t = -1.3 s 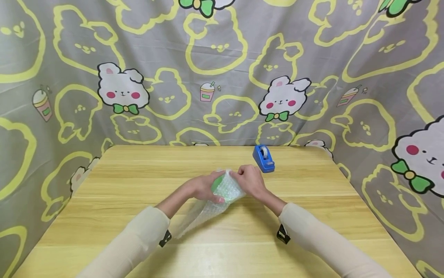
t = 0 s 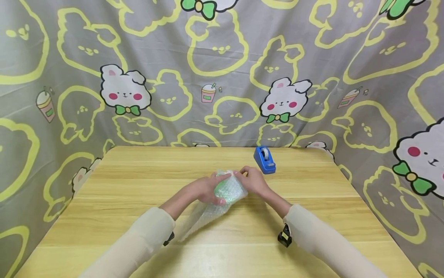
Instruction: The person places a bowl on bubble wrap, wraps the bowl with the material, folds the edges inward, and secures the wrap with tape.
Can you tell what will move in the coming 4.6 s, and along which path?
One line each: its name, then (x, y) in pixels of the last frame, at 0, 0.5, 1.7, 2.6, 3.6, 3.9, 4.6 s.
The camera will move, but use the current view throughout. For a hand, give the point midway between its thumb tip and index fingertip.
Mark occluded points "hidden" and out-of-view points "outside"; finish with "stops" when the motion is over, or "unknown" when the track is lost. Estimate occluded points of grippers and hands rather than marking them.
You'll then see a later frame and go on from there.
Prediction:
clear bubble wrap sheet: (218, 201) (217, 202) (219, 200) (216, 201) (216, 200) (217, 198) (224, 192)
left hand: (228, 189) (228, 189) (223, 188) (204, 207) (194, 206) (191, 206) (212, 190)
right hand: (237, 175) (231, 184) stops

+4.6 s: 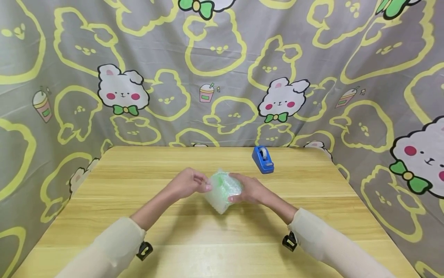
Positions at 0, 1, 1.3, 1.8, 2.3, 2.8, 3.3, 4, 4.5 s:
left hand: (210, 190) (221, 183) (221, 182) (221, 182) (219, 181) (222, 193) (222, 192) (229, 192) (226, 193)

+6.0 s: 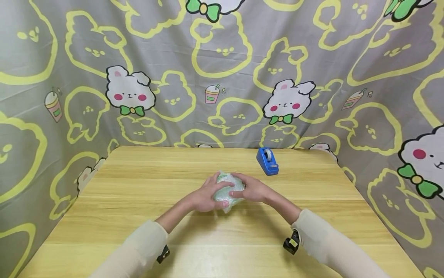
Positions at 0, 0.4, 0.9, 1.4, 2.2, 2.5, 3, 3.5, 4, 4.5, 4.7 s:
right hand: (230, 183) (231, 183) (247, 168) (276, 152) (273, 165) (273, 165) (275, 165) (276, 159) (278, 160) (279, 165) (279, 166)

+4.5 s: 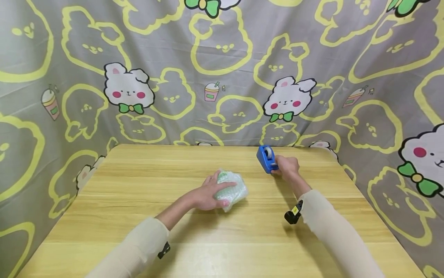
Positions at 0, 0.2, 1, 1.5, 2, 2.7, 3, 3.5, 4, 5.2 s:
piece of clear tape: (273, 159) (274, 160) (275, 164) (276, 170) (274, 165) (235, 167) (224, 171) (225, 175) (228, 177) (230, 173)
right hand: (279, 164) (280, 165) (279, 170) (281, 176) (276, 168) (241, 168) (230, 171) (228, 175) (231, 178) (235, 171)

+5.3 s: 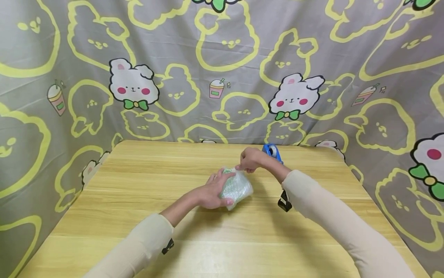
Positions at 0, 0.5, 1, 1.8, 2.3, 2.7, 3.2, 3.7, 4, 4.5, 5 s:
right hand: (240, 169) (245, 169) (246, 168) (243, 173) (242, 172) (242, 172) (239, 173) (239, 175) (240, 174) (243, 172) (241, 183)

